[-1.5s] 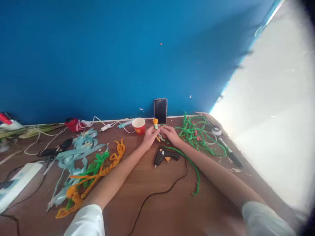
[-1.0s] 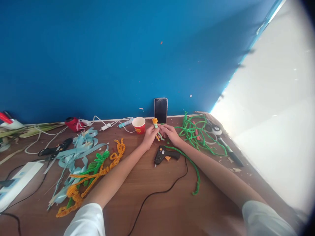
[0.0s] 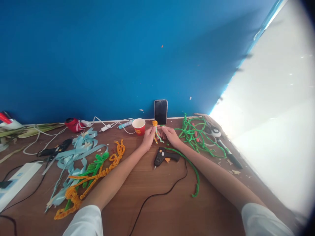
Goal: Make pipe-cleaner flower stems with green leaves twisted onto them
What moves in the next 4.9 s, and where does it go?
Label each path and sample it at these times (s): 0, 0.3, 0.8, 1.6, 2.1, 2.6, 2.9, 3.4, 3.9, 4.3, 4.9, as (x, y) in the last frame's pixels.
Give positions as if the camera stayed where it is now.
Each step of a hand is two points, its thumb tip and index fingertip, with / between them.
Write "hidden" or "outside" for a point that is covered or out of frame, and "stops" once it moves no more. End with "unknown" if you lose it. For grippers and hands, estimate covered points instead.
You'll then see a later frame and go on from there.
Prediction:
long green pipe cleaner: (189, 161) (190, 162) (192, 164) (191, 164) (192, 165) (192, 164) (193, 165) (193, 166) (192, 167) (186, 162) (185, 159)
right hand: (163, 127)/(162, 135) (161, 130)/(161, 137) (162, 130)/(163, 132) (162, 128)/(163, 131) (162, 126)/(164, 129) (164, 125)/(167, 128) (164, 125)/(167, 128) (165, 126)/(163, 123) (161, 132)/(158, 128) (164, 125)/(160, 124) (165, 124)/(163, 128)

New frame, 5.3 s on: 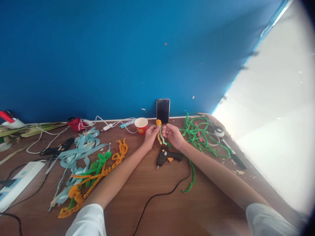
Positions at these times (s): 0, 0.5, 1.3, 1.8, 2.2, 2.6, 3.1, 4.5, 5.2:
right hand: (168, 124)/(164, 129) (165, 127)/(164, 128) (166, 129)/(165, 131) (167, 128)/(167, 131) (170, 122)/(168, 128) (171, 122)/(169, 127) (174, 120)/(173, 122) (166, 143)/(167, 141) (176, 158)/(168, 154)

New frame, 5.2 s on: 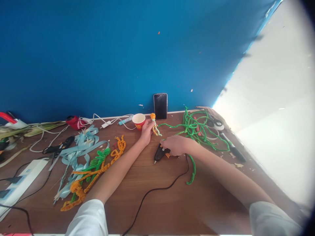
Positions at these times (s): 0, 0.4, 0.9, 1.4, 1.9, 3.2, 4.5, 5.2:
orange pipe-cleaner flower with twisted stem: (155, 124) (155, 123) (156, 123) (159, 127) (146, 119) (147, 119) (148, 122) (149, 123)
left hand: (155, 122)/(153, 121) (157, 124)/(157, 121) (157, 123)/(158, 121) (160, 124)/(161, 126) (145, 116)/(149, 118) (147, 115)/(149, 119) (152, 118)/(152, 123) (153, 120)/(153, 124)
right hand: (173, 153)/(165, 149) (174, 156)/(169, 152) (175, 158)/(170, 152) (172, 159)/(170, 152) (169, 160)/(168, 152) (166, 156)/(164, 149) (162, 121)/(162, 126) (161, 118)/(157, 120)

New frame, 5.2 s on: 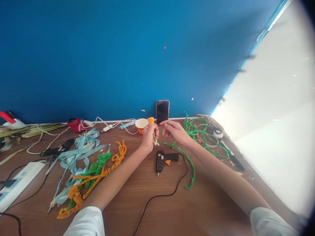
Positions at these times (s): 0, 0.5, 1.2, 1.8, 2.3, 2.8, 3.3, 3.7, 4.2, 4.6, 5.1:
right hand: (165, 124)/(160, 126) (167, 138)/(161, 135) (172, 144)/(166, 138) (169, 130)/(174, 131) (167, 133)/(162, 126) (166, 133)/(164, 127) (167, 136)/(168, 133) (168, 138)/(167, 135) (166, 133)/(165, 133) (164, 131)/(163, 127) (164, 131)/(162, 126)

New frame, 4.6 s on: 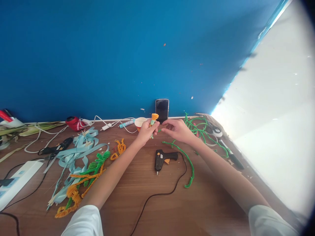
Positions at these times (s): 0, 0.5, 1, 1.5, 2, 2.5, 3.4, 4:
left hand: (160, 122)/(158, 125) (159, 121)/(158, 123) (157, 120)/(158, 124) (157, 120)/(158, 125) (153, 118)/(155, 127) (152, 117)/(153, 127) (150, 121)/(154, 123) (155, 122)/(158, 125)
right hand: (163, 130)/(163, 126) (163, 130)/(161, 125) (164, 131)/(160, 127) (163, 132)/(160, 128) (161, 136)/(161, 134) (162, 135)/(166, 136) (165, 129)/(166, 132) (169, 123)/(167, 127)

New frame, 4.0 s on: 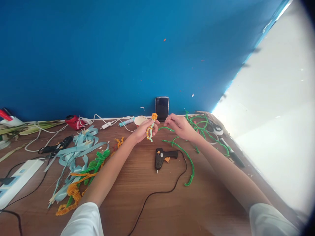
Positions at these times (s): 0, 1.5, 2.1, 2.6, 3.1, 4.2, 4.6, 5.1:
right hand: (169, 121)/(167, 126) (165, 124)/(165, 127) (164, 126)/(165, 129) stops

